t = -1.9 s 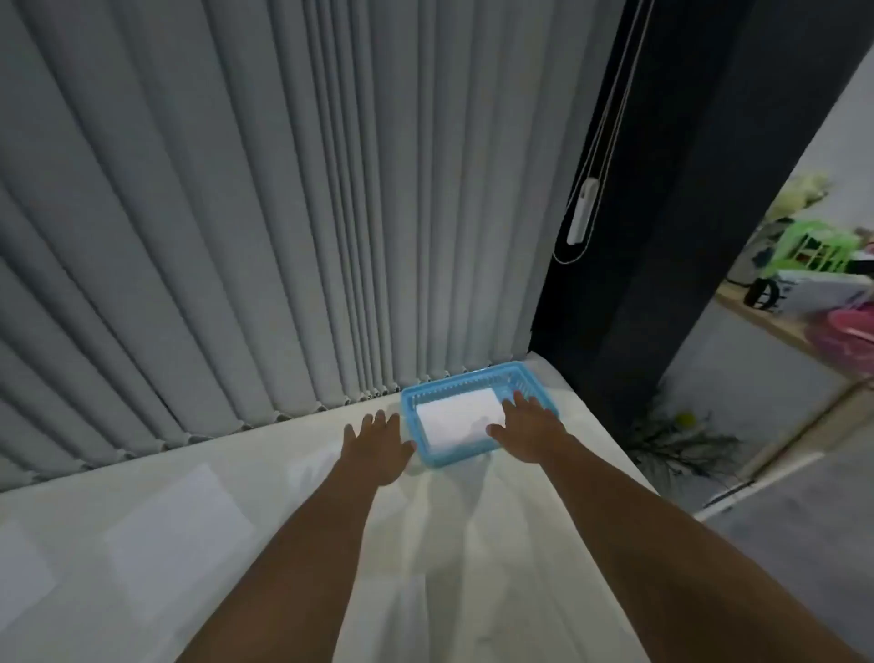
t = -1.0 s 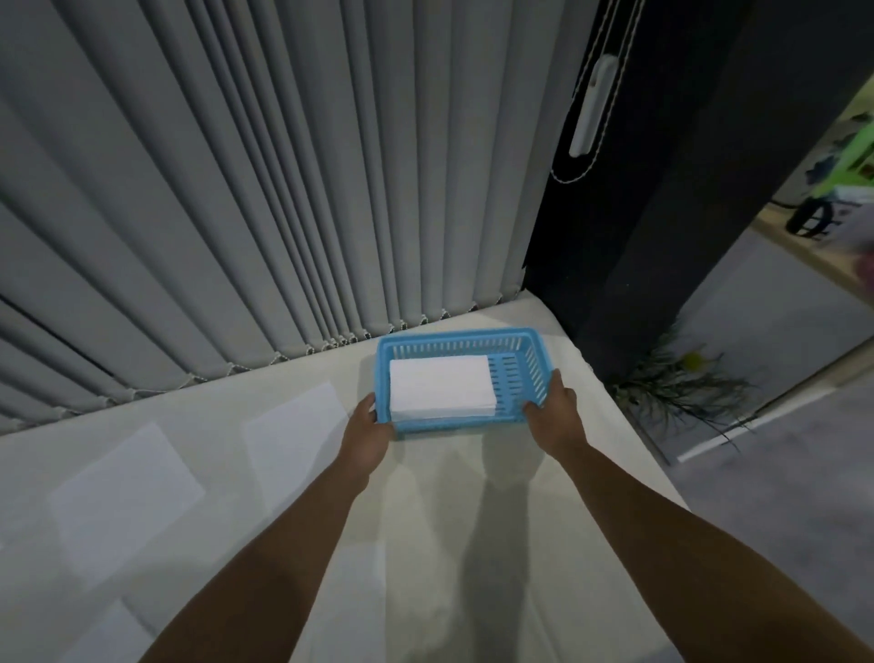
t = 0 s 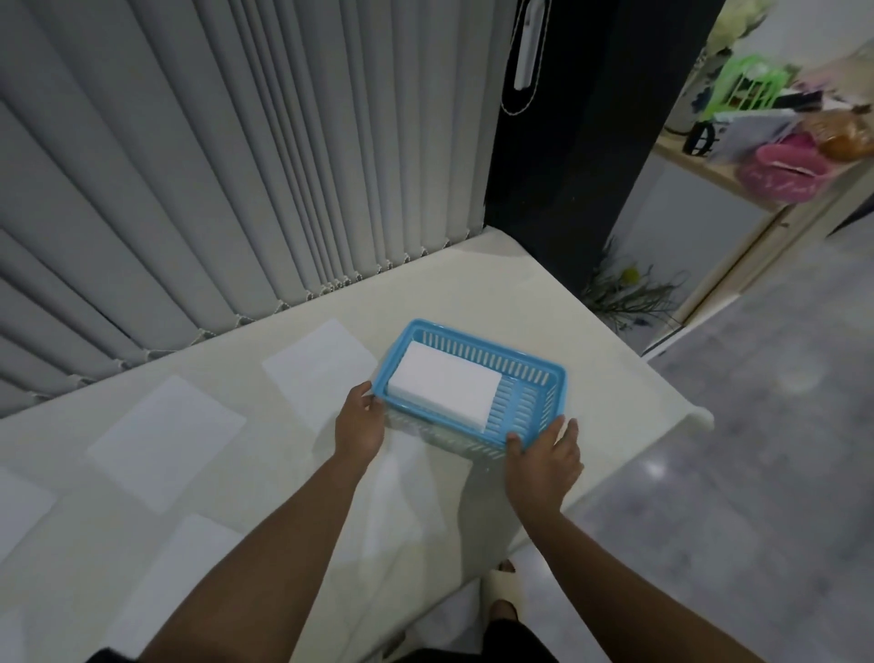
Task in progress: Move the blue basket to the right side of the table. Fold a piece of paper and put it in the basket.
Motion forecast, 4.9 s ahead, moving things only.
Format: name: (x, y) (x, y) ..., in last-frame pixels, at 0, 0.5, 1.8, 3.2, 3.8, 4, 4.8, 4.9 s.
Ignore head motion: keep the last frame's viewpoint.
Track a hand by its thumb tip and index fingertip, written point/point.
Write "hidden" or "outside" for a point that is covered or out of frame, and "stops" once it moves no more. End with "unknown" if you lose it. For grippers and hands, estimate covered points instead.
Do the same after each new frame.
white paper sheet: (400, 495) (400, 495) (383, 500) (336, 419) (418, 368) (439, 356) (449, 381) (449, 381)
left hand: (376, 399)/(370, 384) (325, 494)/(305, 490) (366, 505)/(356, 516) (311, 424)/(310, 423) (377, 368)/(381, 376) (388, 353)/(394, 359) (375, 365)/(397, 358) (375, 365)/(397, 358)
right hand: (513, 435)/(561, 418) (382, 453)/(370, 405) (421, 452)/(417, 458) (355, 449)/(356, 466) (453, 388)/(467, 397) (476, 370)/(484, 373) (487, 391)/(488, 401) (487, 391)/(487, 401)

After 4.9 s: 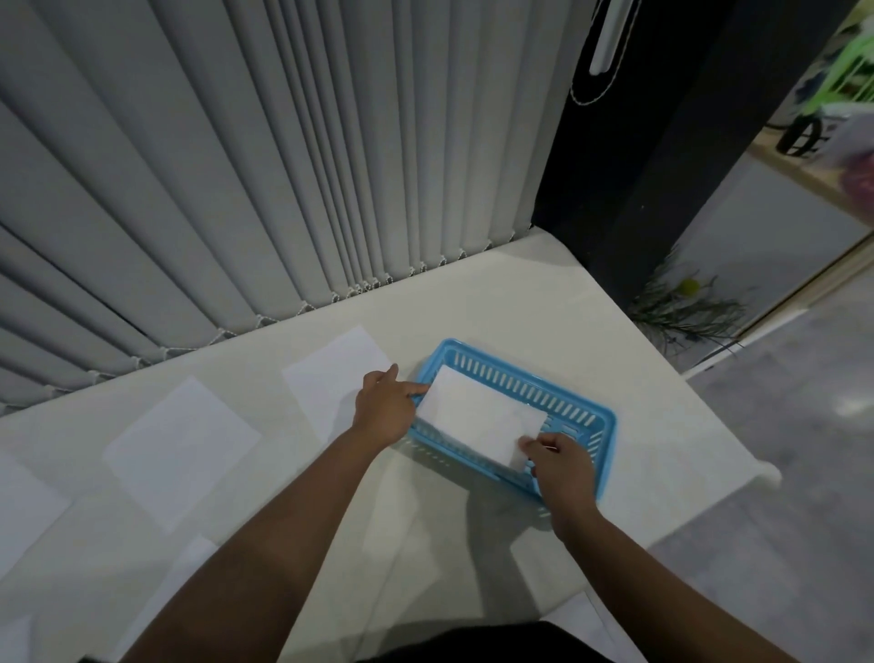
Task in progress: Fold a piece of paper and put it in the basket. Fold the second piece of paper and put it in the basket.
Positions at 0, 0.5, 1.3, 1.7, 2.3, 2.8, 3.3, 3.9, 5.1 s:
white paper sheet: (332, 379) (332, 379) (332, 379) (332, 379) (332, 379) (333, 380) (354, 405) (345, 390) (478, 390)
left hand: (401, 391)/(425, 382) (405, 396)/(425, 381) (458, 416)/(443, 370) (329, 376)/(311, 355) (308, 377)/(290, 355) (295, 384)/(295, 380) (356, 446)/(344, 400) (329, 389)/(327, 392) (414, 382)/(420, 389)
right hand: (524, 437)/(523, 447) (530, 426)/(528, 438) (491, 437)/(511, 400) (415, 362)/(419, 337) (356, 344)/(345, 328) (356, 346)/(352, 346) (379, 398)/(377, 395) (373, 380)/(373, 383) (512, 402)/(521, 423)

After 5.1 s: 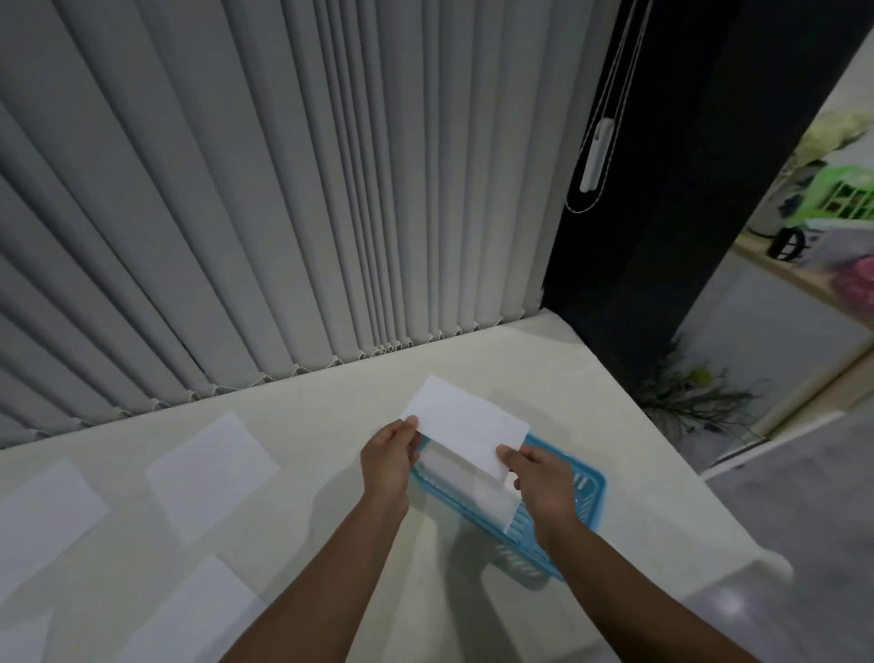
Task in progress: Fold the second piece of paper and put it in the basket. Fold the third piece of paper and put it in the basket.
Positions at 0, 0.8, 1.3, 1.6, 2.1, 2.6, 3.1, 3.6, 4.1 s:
blue plastic basket: (512, 489) (512, 489) (512, 489) (512, 489) (512, 489) (512, 489) (503, 482) (477, 477) (375, 501)
white paper sheet: (466, 425) (482, 465) (479, 467) (480, 469) (479, 470) (343, 497) stops
left hand: (417, 422)/(421, 428) (412, 432)/(429, 427) (410, 436)/(433, 431) (415, 439)/(433, 430) (417, 441)/(431, 425) (469, 473)/(466, 433) (429, 433)/(411, 414) (404, 440)/(390, 437) (280, 470)/(268, 467)
right hand: (502, 449)/(510, 471) (518, 488)/(522, 508) (516, 484)/(520, 506) (515, 488)/(518, 512) (511, 482)/(518, 509) (481, 486)/(500, 451) (562, 488)/(606, 471) (519, 488)/(561, 473) (416, 520)/(455, 491)

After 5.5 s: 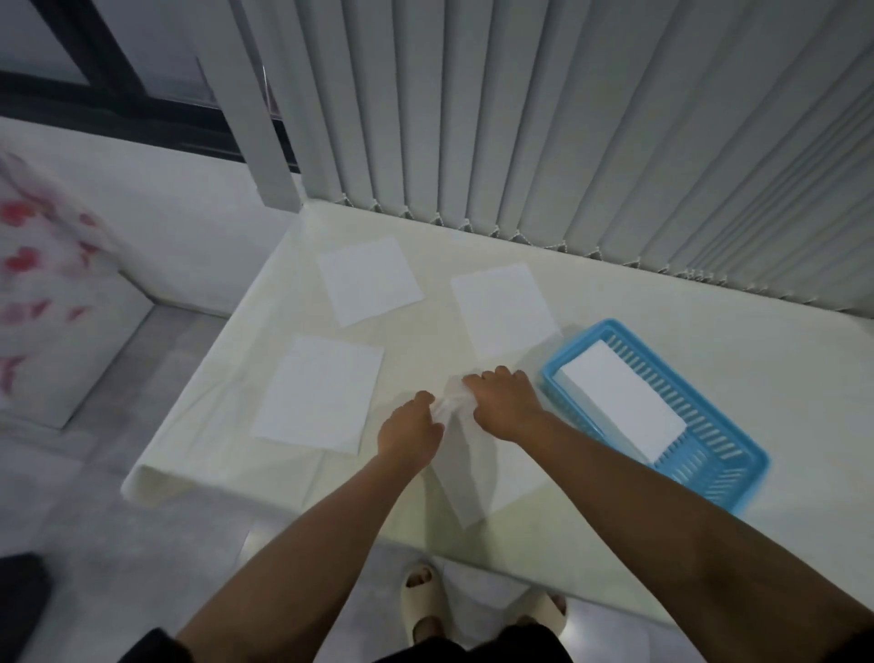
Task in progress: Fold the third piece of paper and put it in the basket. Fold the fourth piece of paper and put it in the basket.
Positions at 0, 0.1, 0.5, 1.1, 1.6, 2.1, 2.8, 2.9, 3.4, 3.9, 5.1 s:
white paper sheet: (478, 458) (478, 458) (465, 449) (472, 449) (476, 424) (466, 354) (637, 375) (639, 382) (623, 400) (621, 397) (615, 402)
left hand: (434, 421)/(431, 402) (427, 421)/(428, 417) (429, 437)/(439, 425) (447, 433)/(443, 413) (455, 421)/(451, 418) (468, 360)/(470, 366) (592, 342)/(597, 355) (593, 340)/(600, 353) (555, 347)/(573, 349) (564, 348)/(577, 344) (624, 406)/(619, 350)
right hand: (480, 401)/(469, 380) (480, 397)/(476, 388) (496, 410)/(492, 414) (502, 491)/(508, 467) (523, 458)/(526, 481) (507, 391)/(509, 402) (675, 418)/(679, 441) (679, 423)/(681, 442) (688, 445)/(684, 446) (677, 437)/(672, 439) (646, 427)/(662, 396)

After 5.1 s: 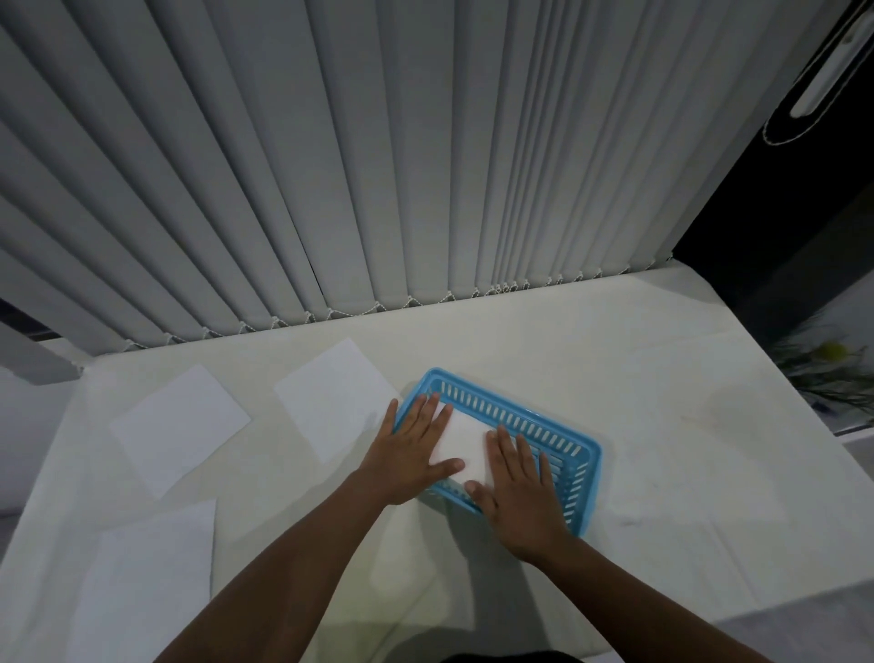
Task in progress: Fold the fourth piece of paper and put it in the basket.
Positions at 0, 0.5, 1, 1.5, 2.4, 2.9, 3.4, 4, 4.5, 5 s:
white paper sheet: (336, 398) (336, 398) (336, 398) (336, 399) (353, 412) (315, 360) (420, 421) (474, 456) (467, 451) (463, 451)
left hand: (461, 458)/(444, 400) (349, 393)/(333, 365) (304, 386)/(287, 365) (291, 381)/(297, 378) (337, 389)/(336, 398) (332, 380)/(327, 369) (379, 401)/(388, 407) (397, 419)/(406, 412) (385, 428)/(405, 414) (379, 426)/(404, 415)
right hand: (474, 481)/(493, 429) (391, 391)/(399, 357) (344, 363)/(339, 341) (345, 352)/(341, 351) (388, 386)/(372, 379) (374, 387)/(370, 404) (453, 437)/(469, 451) (517, 479)/(519, 496) (516, 469)/(512, 485) (516, 470)/(516, 483)

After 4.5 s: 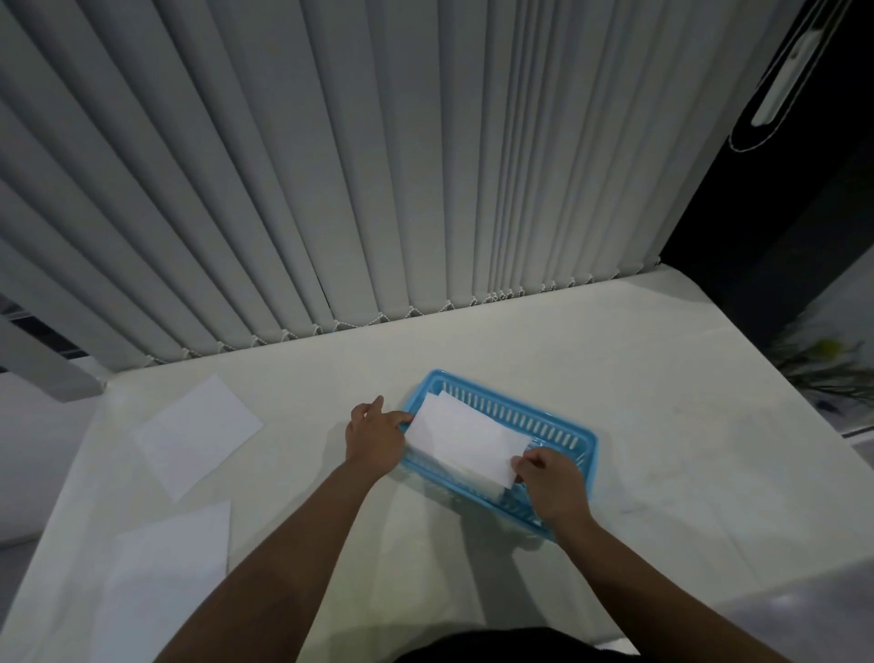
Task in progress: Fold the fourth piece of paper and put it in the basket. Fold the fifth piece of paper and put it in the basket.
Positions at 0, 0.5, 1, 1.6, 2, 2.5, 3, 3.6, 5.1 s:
blue plastic basket: (497, 451) (497, 451) (497, 451) (497, 451) (497, 451) (497, 451) (478, 451) (360, 481) (345, 485)
white paper sheet: (161, 581) (161, 581) (161, 581) (161, 581) (161, 581) (161, 581) (161, 581) (161, 581) (187, 589)
left hand: (390, 425)/(409, 413) (384, 424)/(408, 414) (387, 426)/(409, 414) (392, 421)/(408, 412) (438, 433)/(438, 404) (427, 429)/(406, 396) (385, 418)/(389, 421) (260, 458)/(277, 460) (133, 551)/(142, 537)
right hand: (515, 459)/(512, 474) (516, 460)/(516, 472) (512, 457)/(510, 463) (506, 452)/(508, 457) (483, 449)/(497, 421) (514, 461)/(524, 436) (529, 474)/(554, 460) (392, 503)/(446, 487) (201, 523)/(208, 512)

